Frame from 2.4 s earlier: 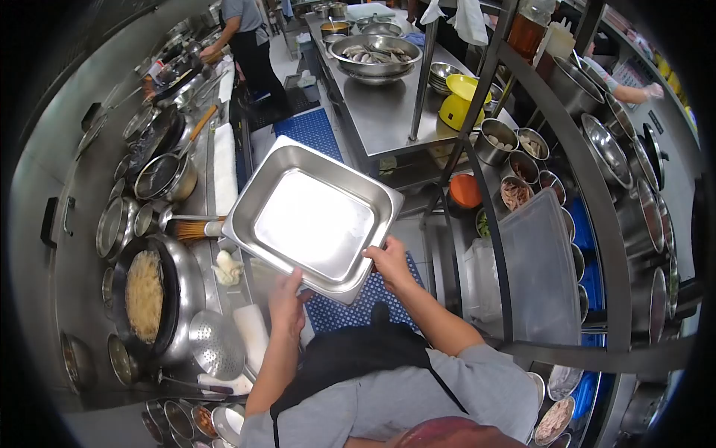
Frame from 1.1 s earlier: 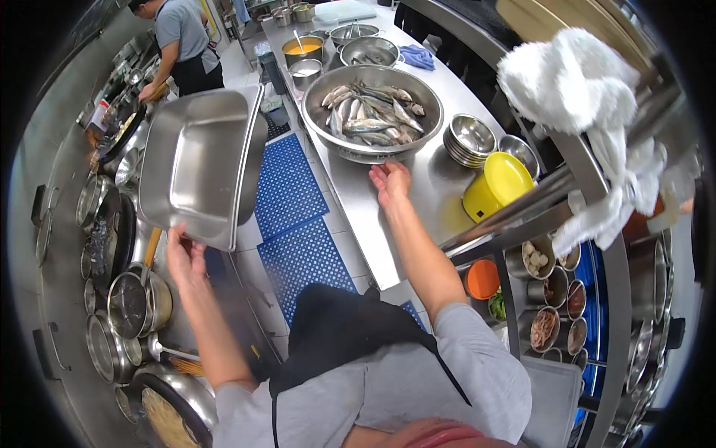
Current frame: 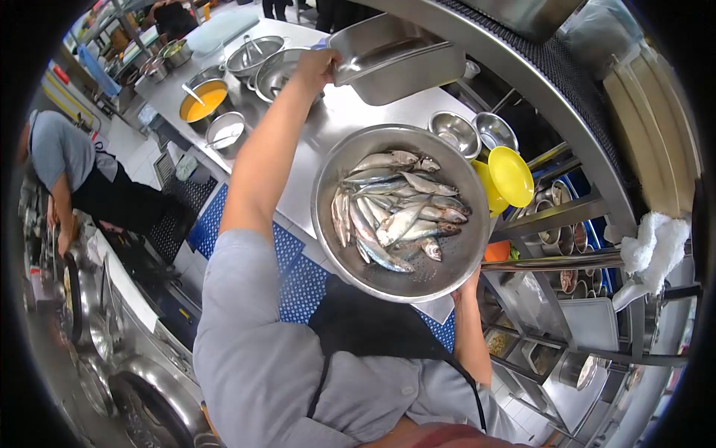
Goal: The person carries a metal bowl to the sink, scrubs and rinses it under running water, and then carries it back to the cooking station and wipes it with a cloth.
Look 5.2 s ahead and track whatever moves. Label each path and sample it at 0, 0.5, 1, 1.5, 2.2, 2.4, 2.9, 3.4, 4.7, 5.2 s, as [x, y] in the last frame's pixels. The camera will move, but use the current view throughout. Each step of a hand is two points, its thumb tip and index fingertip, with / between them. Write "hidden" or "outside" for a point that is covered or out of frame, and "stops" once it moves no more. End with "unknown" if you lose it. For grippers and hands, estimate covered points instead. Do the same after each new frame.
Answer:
rectangular steel pan: [397, 58] [386, 81] [376, 96] [371, 93] [359, 94] [345, 102] [331, 123] [346, 112] [344, 138] [344, 138]
large steel colander of fish: [401, 213] [399, 210] [400, 213] [398, 210] [399, 213] [399, 216] [402, 217] [401, 215] [418, 240] [420, 243]
left hand: [340, 56]/[338, 57] [347, 78]/[345, 77] [334, 84]/[331, 78] [354, 134]/[350, 132] [343, 138]/[341, 129] [335, 138]/[328, 136] [298, 157]/[292, 155] [312, 144]/[303, 143] [353, 305]/[345, 282] [368, 377]/[362, 365]
right hand: [466, 250]/[462, 243] [471, 257]/[466, 248] [470, 257]/[467, 249] [465, 258]/[461, 250] [474, 256]/[468, 248] [470, 254]/[467, 245] [456, 255]/[457, 245] [454, 254]/[457, 244] [441, 280]/[423, 286] [430, 268]/[422, 262]

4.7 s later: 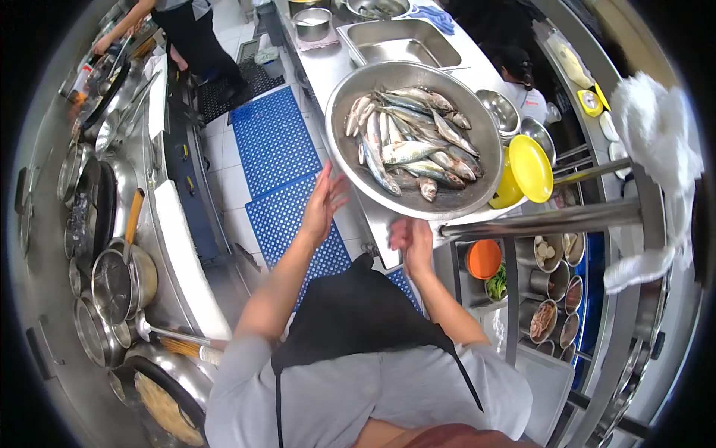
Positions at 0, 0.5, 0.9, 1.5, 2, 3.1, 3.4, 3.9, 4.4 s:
large steel colander of fish: [413, 139] [411, 160] [404, 196] stops
pale yellow rag: hidden hidden [267, 361] [269, 353] [288, 364] [274, 353] stops
bunched white cloth: hidden [234, 394] [234, 394] [234, 394] [234, 394] [234, 394] [234, 394] [234, 394] [238, 409]
long metal wok spatula with dark handle: hidden hidden hidden outside outside outside outside outside [191, 432]
left hand: [323, 176]/[331, 164] [293, 287]/[297, 278] [292, 348]/[294, 351] [266, 371]/[268, 373] [286, 389]/[285, 386] [374, 408]/[378, 404] [390, 399]/[393, 397] [356, 418]/[362, 414] [252, 423]/[238, 433]
right hand: [417, 218]/[398, 218] [414, 201]/[410, 195] [347, 254]/[343, 257] [332, 273]/[336, 273] [312, 331]/[321, 330] outside outside outside [240, 441]/[235, 435]

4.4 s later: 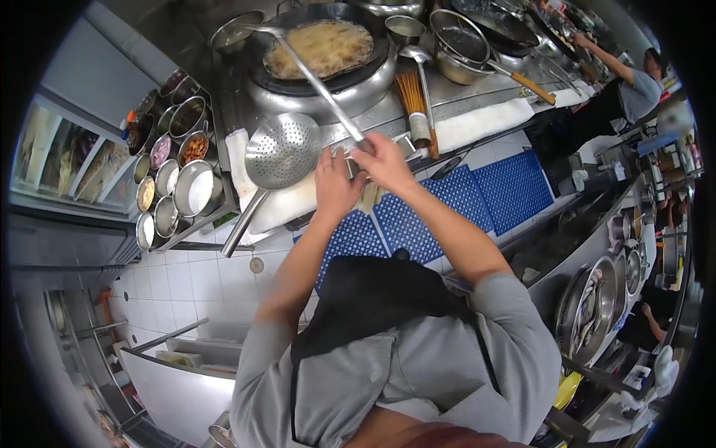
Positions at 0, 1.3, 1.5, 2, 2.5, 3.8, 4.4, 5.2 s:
bunched white cloth: [347, 153] [341, 74] [342, 74] [339, 73] [335, 77] [340, 72] [381, 194] [310, 264]
long metal wok spatula with dark handle: [313, 81] [355, 25] [348, 23] [330, 26] [332, 39] [437, 74] [453, 118] [456, 134]
left hand: [362, 173]/[342, 149] [338, 59]/[345, 61] [337, 61]/[343, 63] [330, 61]/[336, 63] [329, 69]/[335, 72] [333, 61]/[339, 63] [387, 186]/[396, 181] [316, 267]/[305, 266]
right hand: [355, 152]/[361, 148] [391, 52]/[392, 42] [379, 39]/[379, 28] [361, 32]/[355, 30] [368, 44]/[361, 33] [463, 129]/[466, 115] [468, 169]/[474, 159] [445, 256]/[447, 257]

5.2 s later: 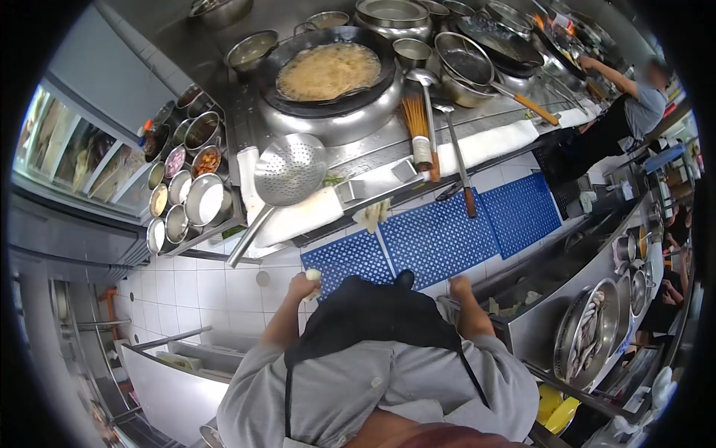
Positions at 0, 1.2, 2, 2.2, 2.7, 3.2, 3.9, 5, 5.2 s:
bunched white cloth: [312, 280] [298, 289] [323, 272] [330, 267] [374, 189] [380, 177] [374, 179] stops
mesh strainer with wooden handle: [465, 60] [465, 60] [465, 60] [465, 60] [465, 60] [467, 60] [429, 18] [328, 59] [328, 59]
left hand: [318, 283]/[307, 281] [303, 296]/[293, 288] [327, 276]/[324, 271] [336, 270]/[336, 268] [378, 200]/[368, 174] [390, 186]/[379, 161] [334, 199]/[329, 187] [333, 294]/[325, 290] [330, 291]/[322, 289]
right hand: [447, 278]/[449, 280] [418, 283]/[419, 286] [425, 289]/[427, 291] [427, 293]/[427, 296] [499, 225]/[493, 224] [560, 122]/[549, 123] [464, 102]/[463, 87] [483, 94]/[480, 101] [489, 94]/[488, 97]

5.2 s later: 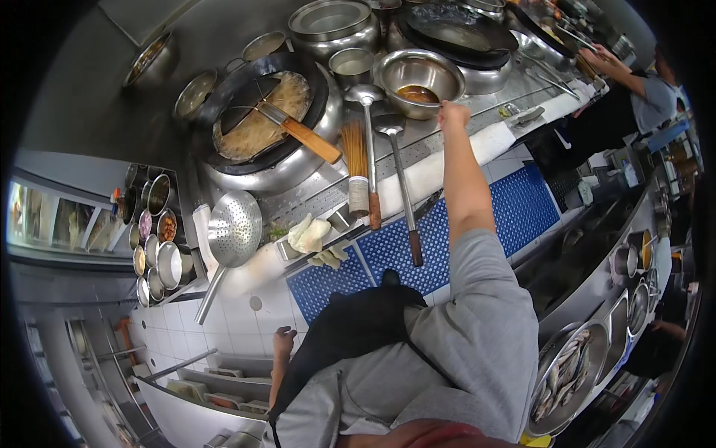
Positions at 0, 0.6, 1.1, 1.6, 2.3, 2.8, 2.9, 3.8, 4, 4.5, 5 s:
round metal bowl with brown residue: [421, 83] [419, 79] [427, 84] [438, 47] [109, 202] [95, 319] [98, 321] [99, 339] [95, 339] [90, 354] [80, 374]
left hand: [294, 332]/[289, 329] [305, 335]/[297, 331] [312, 335]/[305, 331] [310, 338]/[306, 335] [227, 377]/[229, 376] [184, 395]/[185, 392] [177, 392]/[178, 390] [122, 396]/[123, 396] [114, 388]/[113, 387] [146, 376]/[147, 376] [151, 390]/[152, 390]
right hand: [444, 101]/[444, 105] [449, 80]/[450, 83] [456, 79]/[462, 76] [479, 18]/[479, 18] [81, 174]/[80, 169] [78, 297]/[76, 294] [83, 300]/[81, 297] [91, 323]/[91, 322] [88, 325]/[87, 324] [86, 345]/[85, 344] [74, 363]/[74, 362]

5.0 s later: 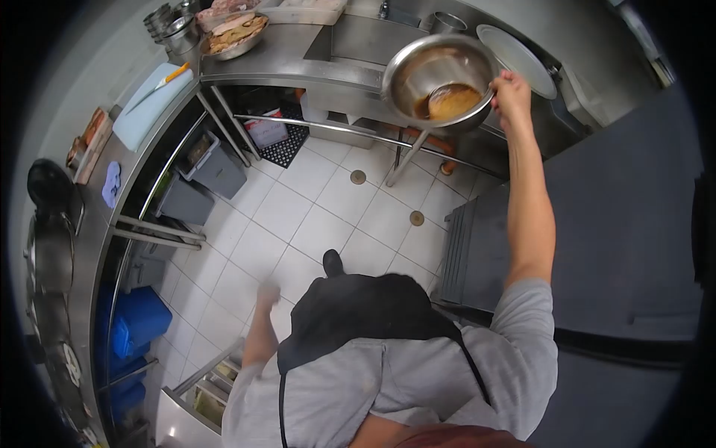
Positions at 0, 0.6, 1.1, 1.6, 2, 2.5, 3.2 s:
round metal bowl with brown residue: [440, 83] [393, 43] [374, 66] [374, 51] stops
left hand: [275, 295]/[275, 294] [283, 189]/[280, 187] [265, 138]/[259, 137] [282, 41]/[278, 38] [295, 42]/[292, 39] [317, 36]/[314, 33] [319, 39]/[317, 34]
right hand: [492, 82]/[495, 75] [413, 41]/[417, 39] [399, 76]/[400, 76] [430, 27]/[440, 12] [436, 29]/[438, 28] [402, 9]/[406, 8] outside

